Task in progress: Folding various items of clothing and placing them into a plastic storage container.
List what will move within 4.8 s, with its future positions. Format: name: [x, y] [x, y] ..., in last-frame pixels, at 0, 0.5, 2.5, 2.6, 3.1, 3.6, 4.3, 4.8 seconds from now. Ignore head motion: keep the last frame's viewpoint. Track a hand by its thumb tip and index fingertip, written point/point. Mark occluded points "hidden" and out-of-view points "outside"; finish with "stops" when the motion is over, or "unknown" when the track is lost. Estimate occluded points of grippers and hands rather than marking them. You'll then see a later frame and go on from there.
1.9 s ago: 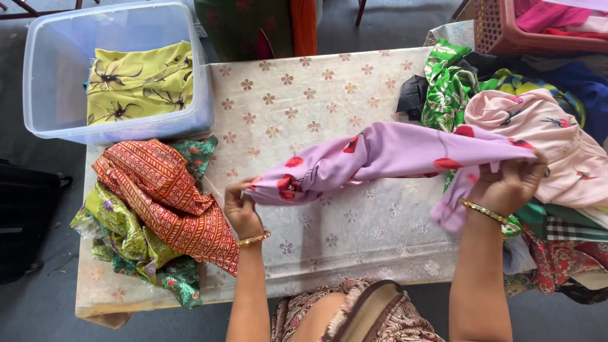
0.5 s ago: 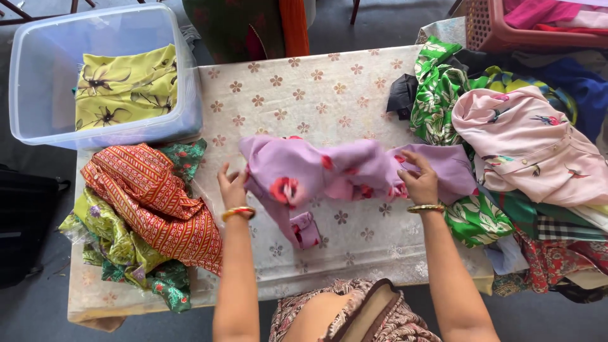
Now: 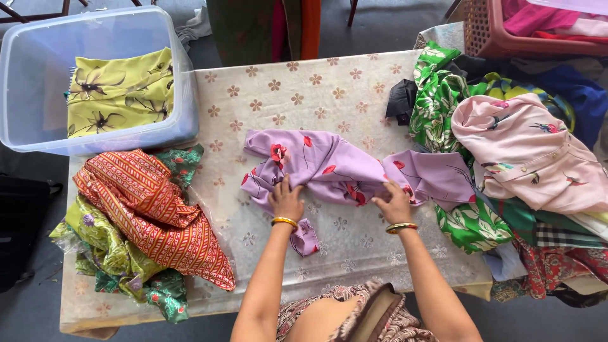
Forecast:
lilac shirt with red flowers: [340, 173] [363, 198] [480, 136] [450, 150] [321, 169] [305, 157] [307, 154] [314, 156]
left hand: [305, 203]/[303, 188] [263, 199]/[270, 188] [371, 20]/outside [347, 31]/[373, 7] [238, 120]/[250, 113] [275, 232]/[274, 214] [251, 217]/[246, 207] [257, 230]/[253, 228]
right hand: [373, 200]/[381, 185] [468, 166]/[472, 159] unknown

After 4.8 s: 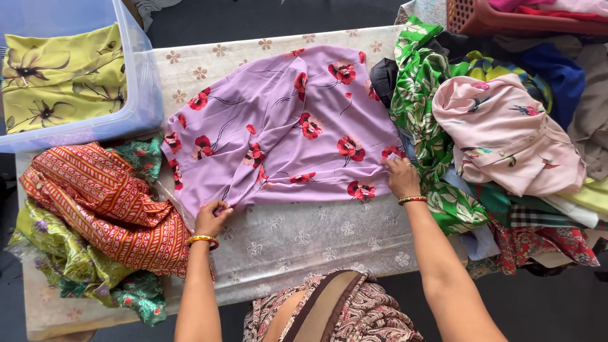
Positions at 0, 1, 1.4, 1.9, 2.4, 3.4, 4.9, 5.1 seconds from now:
lilac shirt with red flowers: [285, 133] [283, 148] [278, 148] [285, 145] [285, 139] [277, 141] [282, 134] [274, 134]
left hand: [231, 210]/[227, 208] [216, 237]/[215, 229] [227, 238]/[223, 222] [253, 218]/[239, 207] [210, 187]/[204, 186] [217, 220]/[218, 212] [185, 220]/[178, 208] [218, 225]/[207, 210]
right hand: [388, 173]/[384, 162] [397, 207]/[396, 202] [385, 197]/[379, 192] [376, 193]/[377, 189] [384, 164]/[386, 162] [342, 174]/[337, 165] [341, 160]/[332, 151] [336, 147]/[331, 144]

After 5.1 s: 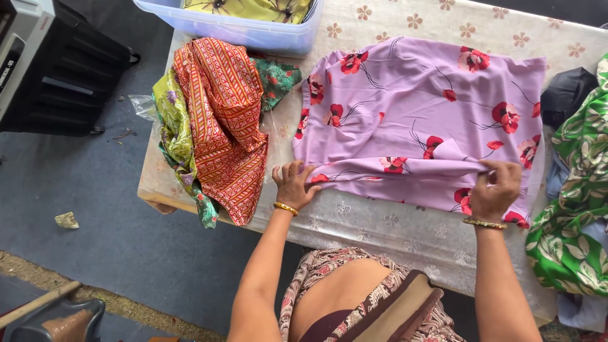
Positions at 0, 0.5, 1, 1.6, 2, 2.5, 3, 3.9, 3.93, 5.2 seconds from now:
left hand: [316, 186]/[313, 168] [305, 167]/[304, 164] [300, 167]/[305, 164] [297, 165]/[296, 157] [287, 169]/[286, 165] [312, 175]/[314, 164] [306, 166]/[305, 162] [318, 176]/[315, 162] [318, 177]/[314, 162] [301, 177]/[302, 165]
right hand: [485, 170]/[481, 164] [514, 180]/[517, 178] [513, 192]/[520, 172] [505, 220]/[509, 209] [520, 230]/[529, 214] [499, 195]/[526, 184] [501, 215]/[500, 199] [511, 190]/[539, 172] [514, 189]/[541, 172] [513, 207]/[536, 190]

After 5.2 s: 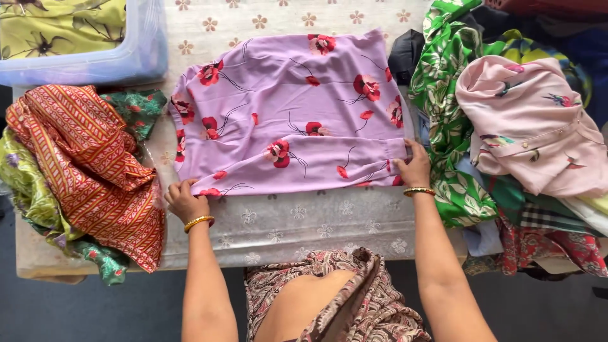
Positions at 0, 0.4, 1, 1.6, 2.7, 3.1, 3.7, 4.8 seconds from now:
lilac shirt with red flowers: [290, 116] [295, 117] [308, 114] [311, 122] [293, 131] stops
left hand: [198, 194]/[194, 182] [198, 195]/[179, 180] [213, 187]/[185, 175] [206, 186]/[196, 174] [261, 187]/[254, 176] [257, 185]/[252, 175] [257, 177]/[252, 162] [252, 140]/[247, 128]
right hand: [396, 159]/[407, 139] [402, 163]/[419, 146] [399, 166]/[424, 154] [412, 177]/[427, 163] [388, 183]/[386, 166] [393, 183]/[393, 170] [388, 169]/[394, 152] [385, 113]/[389, 99]

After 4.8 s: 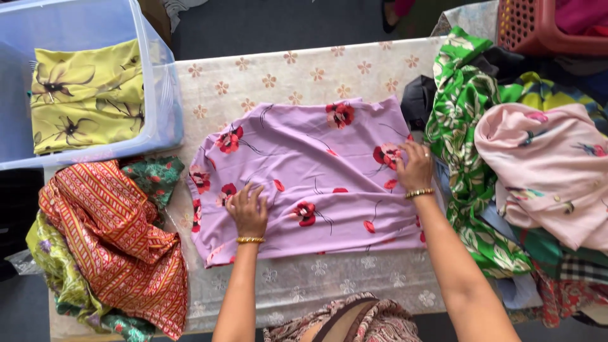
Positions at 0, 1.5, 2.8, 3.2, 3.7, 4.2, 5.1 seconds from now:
lilac shirt with red flowers: [306, 182] [314, 193] [309, 199] [319, 202] [315, 202] [312, 205] [314, 209]
left hand: [264, 197]/[258, 186] [233, 157]/[237, 152] [270, 222]/[264, 210] [298, 167]/[286, 155] [302, 210]/[299, 198] [237, 194]/[229, 168] [198, 197]/[202, 191]
right hand: [398, 158]/[400, 145] [424, 153]/[422, 150] [396, 195]/[401, 176] [378, 212]/[387, 189] [326, 184]/[321, 177] [356, 208]/[352, 194] [388, 202]/[388, 192]

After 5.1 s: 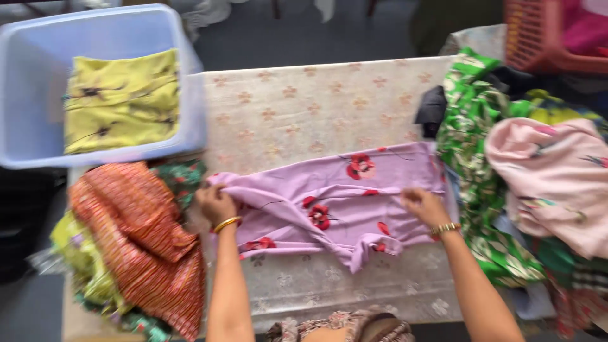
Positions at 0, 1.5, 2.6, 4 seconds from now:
lilac shirt with red flowers: [333, 207] [336, 208] [305, 203] [306, 204]
green leaf-print garment: [470, 157] [470, 157] [470, 157] [451, 123]
left hand: [220, 191]/[224, 185] [213, 186]/[216, 170] [281, 201]/[275, 178] [278, 199]/[271, 178]
right hand: [403, 203]/[403, 194] [421, 154]/[415, 143] [405, 162]/[420, 151] [413, 152]/[405, 144]

